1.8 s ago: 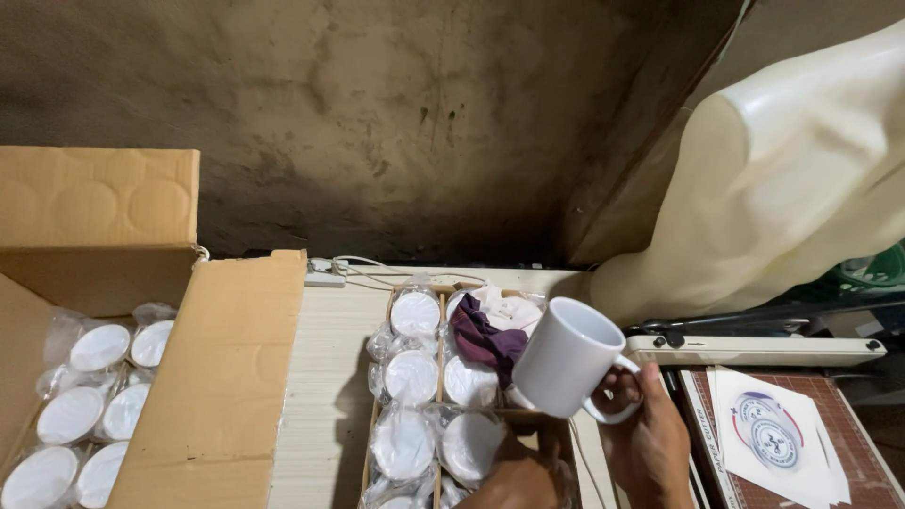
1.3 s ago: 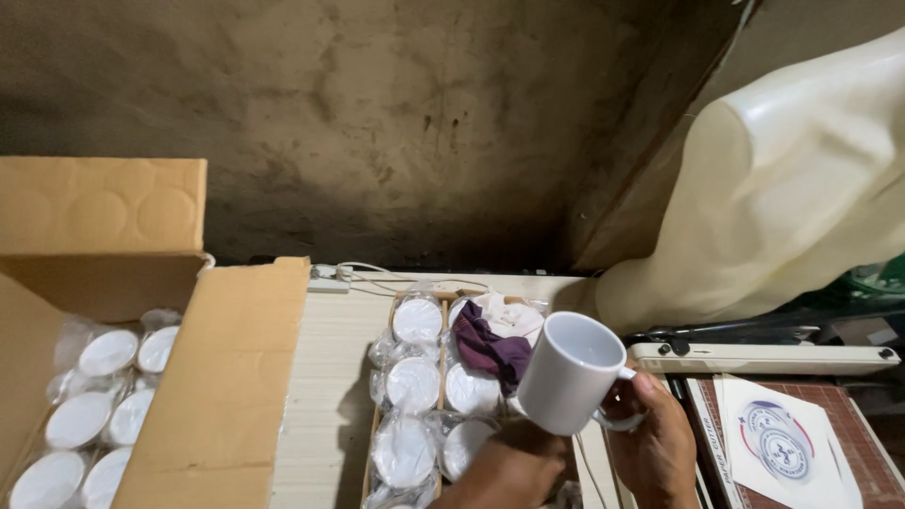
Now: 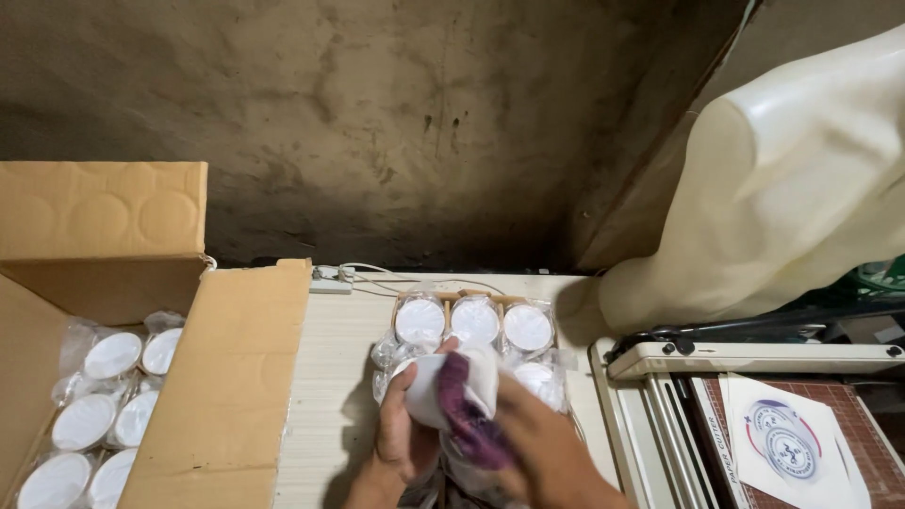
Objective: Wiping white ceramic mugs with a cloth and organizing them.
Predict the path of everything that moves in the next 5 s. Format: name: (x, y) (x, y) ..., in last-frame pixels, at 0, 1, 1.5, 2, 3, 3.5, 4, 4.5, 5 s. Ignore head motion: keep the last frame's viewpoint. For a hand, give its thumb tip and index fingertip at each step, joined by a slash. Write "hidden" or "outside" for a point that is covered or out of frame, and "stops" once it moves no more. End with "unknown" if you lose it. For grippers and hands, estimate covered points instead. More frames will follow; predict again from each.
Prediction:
white ceramic mug: (441, 390) (488, 419) (507, 396) (510, 401) (504, 419) (477, 394) (467, 395) (471, 400) (485, 402)
purple and white cloth: (471, 407) (475, 481) (475, 461) (507, 476) (555, 446) (526, 381) (515, 368) (509, 392) (514, 378)
left hand: (410, 364)/(453, 342) (472, 390)/(478, 358) (426, 383)/(450, 342) (470, 421)/(478, 346) (435, 375)/(481, 368) (445, 378)/(480, 362) (466, 394)/(433, 339) (458, 412)/(434, 342) (480, 413)/(436, 345)
right hand: (491, 452)/(493, 404) (483, 484)/(474, 403) (493, 444)/(492, 413) (526, 423)/(508, 382) (539, 425)/(523, 385) (522, 390)/(531, 360) (513, 376)/(500, 354) (526, 363)/(502, 371) (551, 367)/(501, 361)

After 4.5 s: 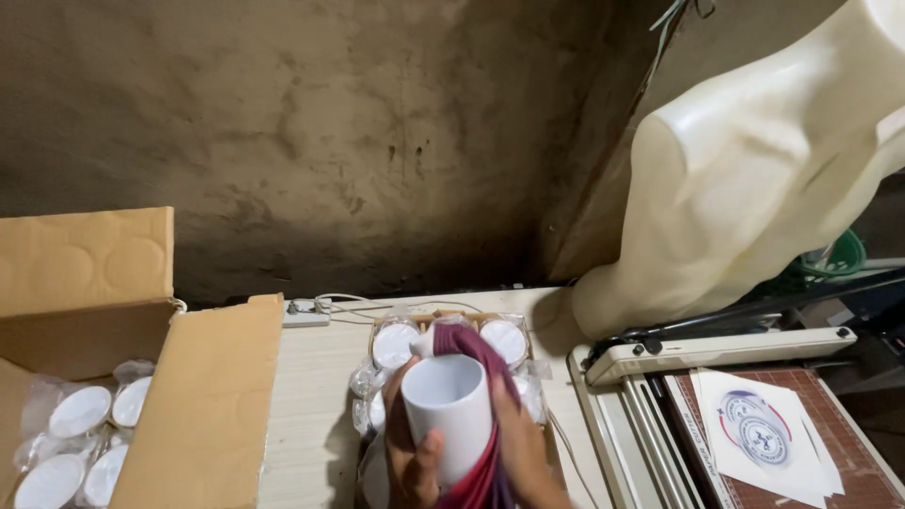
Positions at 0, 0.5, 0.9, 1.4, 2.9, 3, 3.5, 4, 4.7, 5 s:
white ceramic mug: (448, 416) (461, 415) (483, 428) hidden (463, 415) (455, 398) (491, 439) (443, 399) (429, 441) (470, 469)
purple and white cloth: (484, 403) (487, 388) (518, 432) (463, 404) (512, 434) (504, 412) (522, 396) (495, 404) (487, 432) (484, 445)
left hand: (434, 427)/(407, 362) (455, 426)/(410, 364) (423, 403)/(436, 410) (433, 415)/(436, 394) (398, 388)/(413, 383) (407, 395)/(411, 378) (422, 404)/(440, 419) (397, 392)/(410, 373) (419, 426)/(409, 443) (481, 480)/(461, 481)
right hand: (499, 373)/(478, 384) (523, 374)/(476, 374) (510, 362)/(501, 373) (454, 435)/(456, 400) (519, 412)/(508, 401) (506, 453)/(500, 428) (541, 365)/(514, 363) (492, 482)/(510, 438) unknown

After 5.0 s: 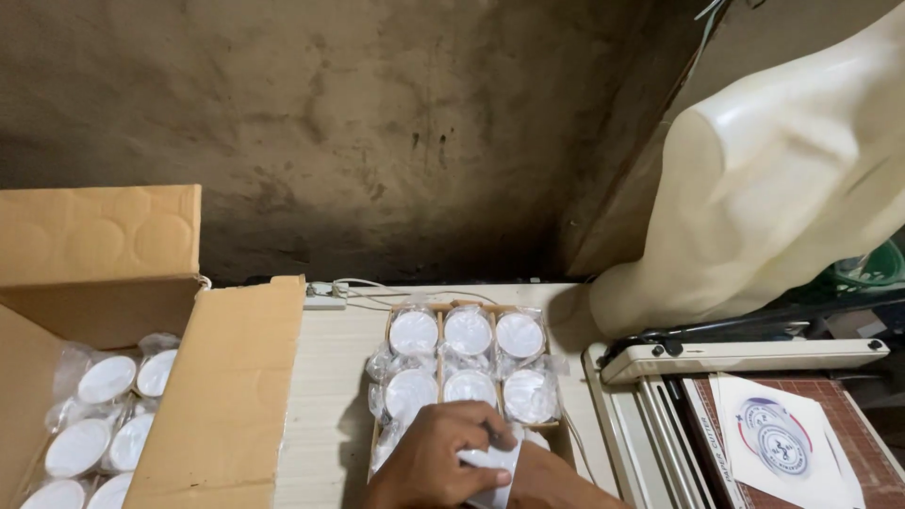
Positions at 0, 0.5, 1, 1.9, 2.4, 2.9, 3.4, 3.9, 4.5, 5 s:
white ceramic mug: (492, 468) (497, 402) (491, 430) (482, 429) (482, 432) (481, 437) (487, 415) (475, 438) (451, 431) (425, 434)
purple and white cloth: (505, 443) (496, 469) (476, 498) (463, 496) (468, 504) outside (503, 473) (520, 410) (476, 414) (442, 346)
left hand: (502, 480)/(481, 478) (464, 400)/(458, 352) (468, 437)/(463, 367) (451, 387)/(471, 366) (458, 429)/(453, 376) (445, 401)/(463, 372) (441, 420)/(430, 381) (414, 428)/(440, 383) (415, 434)/(417, 365) (377, 449)/(386, 377)

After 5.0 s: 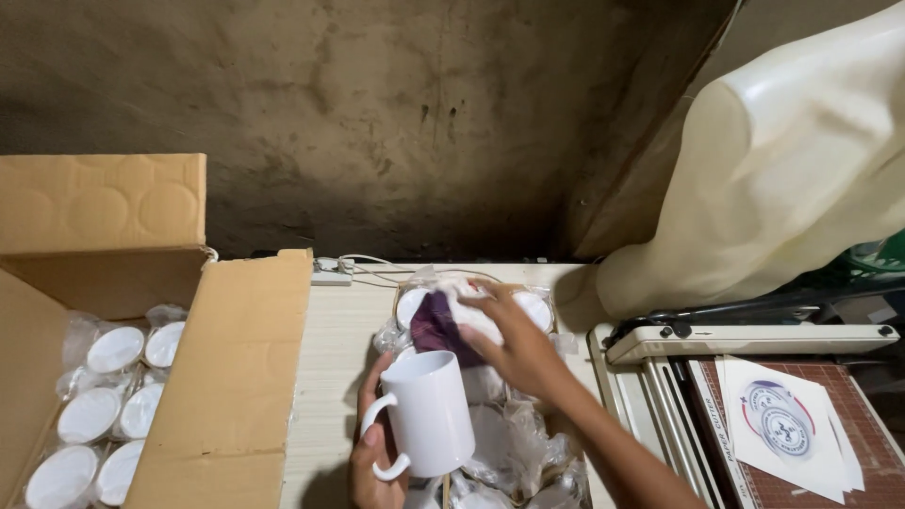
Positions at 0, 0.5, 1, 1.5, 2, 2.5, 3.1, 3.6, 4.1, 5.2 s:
white ceramic mug: (428, 413) (584, 433) (620, 411) (552, 377) (529, 388) (541, 413) (519, 370) (524, 360) (512, 398) (509, 420)
purple and white cloth: (452, 320) (484, 318) stops
clear plastic bag: (526, 436) (522, 439) (524, 423) (502, 431) (494, 430) (498, 430) (525, 379) (530, 365) (537, 398) (505, 389)
left hand: (382, 426)/(388, 357) (522, 402)/(514, 360) (489, 426)/(492, 422) (471, 433)/(482, 436) (465, 422)/(471, 426) (514, 453)/(508, 444) (547, 464)/(533, 431) (509, 425)/(503, 418) (476, 405)/(450, 362) unknown
right hand: (462, 337)/(465, 299) (612, 408)/(588, 391) (676, 409)/(637, 370) (608, 381)/(567, 342) (560, 390)/(550, 357) (514, 454)/(551, 366) (545, 409)/(534, 358) (551, 454)/(525, 417) (523, 416)/(555, 345) (543, 367)/(535, 374)

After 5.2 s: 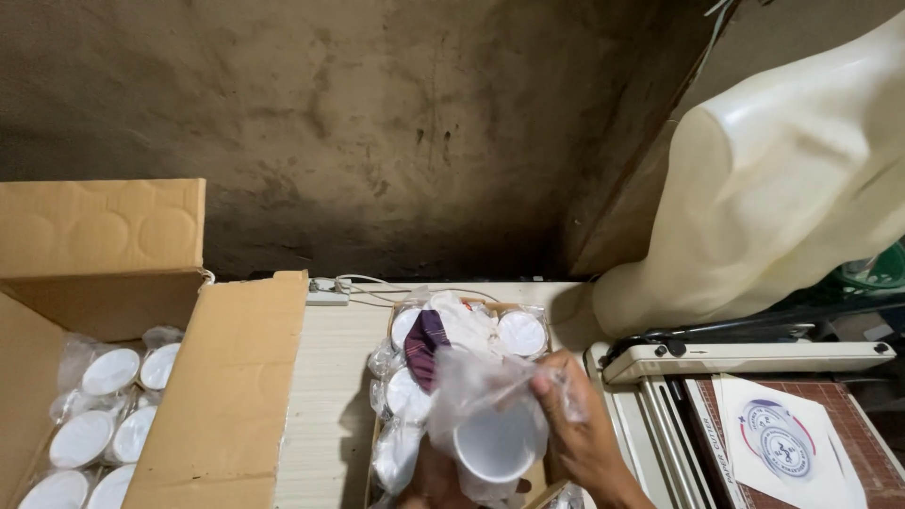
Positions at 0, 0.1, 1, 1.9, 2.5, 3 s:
white ceramic mug: (502, 438) (501, 440) (487, 410) (543, 422) (554, 454) (546, 456)
clear plastic bag: (495, 407) (503, 419) (487, 416) (540, 445) (554, 451) (546, 456)
right hand: (534, 385)/(526, 391) (541, 374)/(530, 383) (531, 435)/(541, 356) (579, 431)/(581, 392) (579, 452)/(565, 428) (583, 447)/(573, 428)

